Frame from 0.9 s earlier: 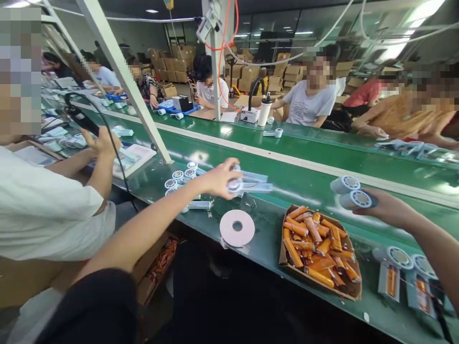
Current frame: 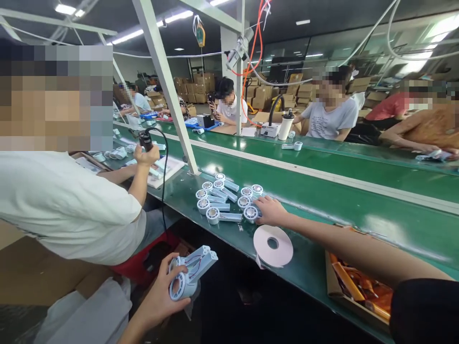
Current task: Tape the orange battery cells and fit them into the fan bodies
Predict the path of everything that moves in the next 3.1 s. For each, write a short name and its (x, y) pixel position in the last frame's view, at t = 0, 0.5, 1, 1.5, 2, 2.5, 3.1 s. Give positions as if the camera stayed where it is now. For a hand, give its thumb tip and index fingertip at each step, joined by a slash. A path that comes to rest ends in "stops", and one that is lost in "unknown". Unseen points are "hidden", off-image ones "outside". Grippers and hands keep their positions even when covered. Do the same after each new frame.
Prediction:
roll of pinkish-white tape: (273, 245) (273, 245) (275, 237) (295, 242) (300, 246) (315, 266) (323, 275)
pair of light blue fan bodies: (191, 271) (185, 192) (194, 195) stops
light blue fan body: (252, 213) (262, 211) stops
left hand: (183, 295)/(186, 274) (190, 207)/(180, 200) (253, 242)/(270, 235) (281, 260)/(289, 245) (287, 261)/(300, 251) (298, 281)/(313, 274) (301, 290)/(320, 281)
right hand: (258, 223)/(253, 206) (312, 242)/(307, 228) (350, 314)/(338, 308) (327, 315)/(311, 286) (329, 265)/(328, 250) (396, 280)/(424, 274) (413, 285)/(439, 291)

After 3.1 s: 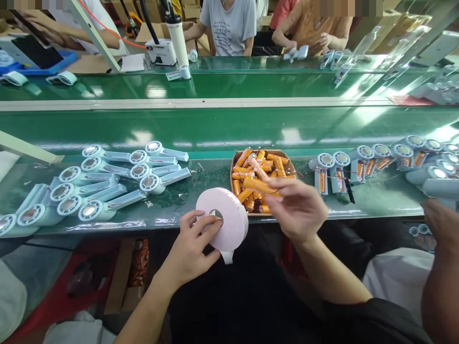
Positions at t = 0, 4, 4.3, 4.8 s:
orange battery cell: (261, 186) (321, 190) (319, 188) (325, 192)
right hand: (269, 198)/(281, 196) (325, 190)/(318, 181) (322, 193)/(309, 179) (329, 191)/(318, 180)

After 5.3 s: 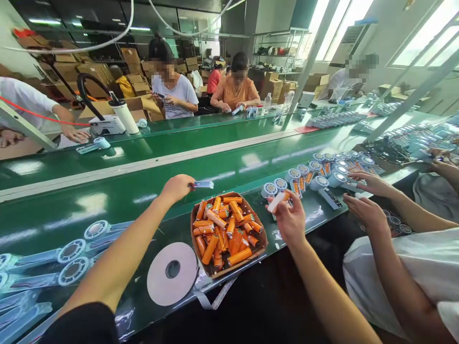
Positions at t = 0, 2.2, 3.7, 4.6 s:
light blue fan body: (196, 184) (215, 173) (245, 164) (245, 164)
light blue fan body with battery: (283, 188) (283, 193) (282, 197) (289, 201)
orange battery cell: (280, 201) (219, 168) (247, 159) (247, 159)
left hand: (192, 191)/(194, 191) (204, 167)/(203, 167) (280, 199)/(282, 195) (282, 201)/(286, 195)
right hand: (280, 202)/(282, 193) (283, 176)/(280, 180) (283, 196)/(287, 200) (294, 196)/(299, 207)

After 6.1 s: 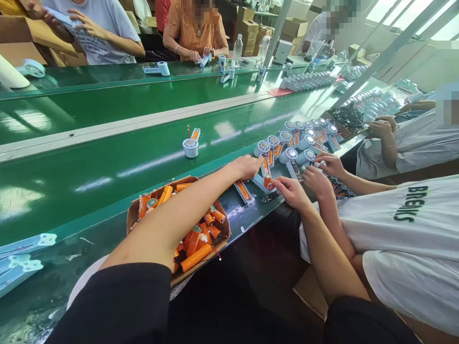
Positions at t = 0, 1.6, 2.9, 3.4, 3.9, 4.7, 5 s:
roll of pinkish-white tape: (85, 284) (85, 284) (8, 289) (92, 275) (91, 283) (67, 281) (72, 286)
light blue fan body with battery: (263, 180) (244, 153) (241, 142) stops
orange battery cell: hidden hidden hidden (130, 225) (147, 246) (159, 235) (167, 248)
left hand: (257, 169)/(260, 165) (87, 258)/(97, 240) (65, 303)/(27, 284) (85, 298)/(94, 281) (79, 307)/(100, 286) (75, 306)/(89, 280) unknown
right hand: (272, 181)/(270, 190) (248, 164)/(250, 165) (142, 258)/(147, 245) (140, 239)/(144, 222) (112, 280)/(152, 244) (135, 273)/(156, 219) (147, 282)/(160, 238)

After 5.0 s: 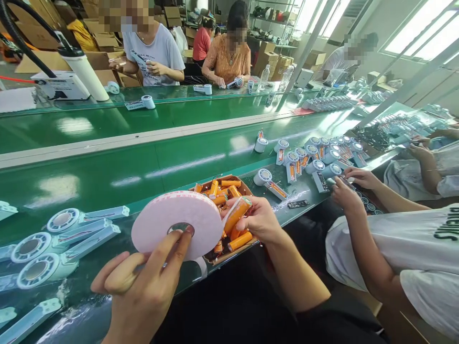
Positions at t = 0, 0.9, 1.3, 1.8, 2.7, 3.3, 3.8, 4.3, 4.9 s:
roll of pinkish-white tape: (168, 234) (153, 253) (153, 253) (153, 253) (153, 253) (153, 258) (114, 232) (153, 235) (166, 238)
light blue fan body: (83, 218) (91, 225) (132, 178) (189, 171) (196, 169) (225, 144) stops
orange battery cell: (236, 216) (249, 191) (249, 178) (202, 161) (198, 169) hidden hidden hidden hidden
right hand: (230, 233)/(225, 211) (249, 198)/(252, 169) (248, 176)/(246, 166) (197, 160)/(196, 156) (197, 177)/(196, 172) (203, 163)/(200, 162) (198, 343)/(212, 314) (197, 224)/(197, 217) (215, 207)/(205, 185)

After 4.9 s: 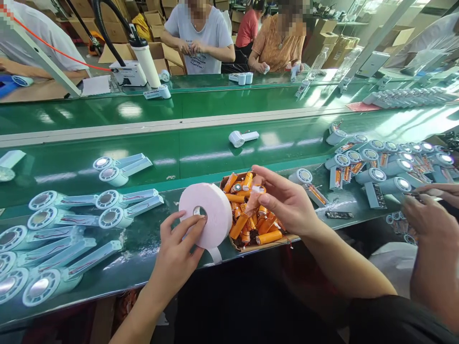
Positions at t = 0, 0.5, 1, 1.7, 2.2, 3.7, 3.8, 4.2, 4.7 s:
roll of pinkish-white tape: (205, 214) (209, 212) (197, 215) (207, 225) (212, 231) (198, 193) stops
light blue fan body: (123, 171) (123, 171) (123, 171) (123, 171) (123, 171) (173, 161) (191, 155) (226, 156) (231, 155)
orange battery cell: (255, 196) (249, 197) (244, 236) (238, 252) (264, 222) (333, 197) (328, 181) (253, 144) (236, 156)
left hand: (195, 235)/(209, 218) (199, 234)/(212, 219) (218, 238)/(206, 224) unknown
right hand: (260, 195)/(250, 172) (257, 203)/(254, 190) (246, 240)/(242, 237) (225, 258)/(221, 249) (256, 239)/(251, 212) (344, 188)/(333, 181) (335, 174)/(325, 168) (249, 144)/(248, 134) (236, 162)/(231, 154)

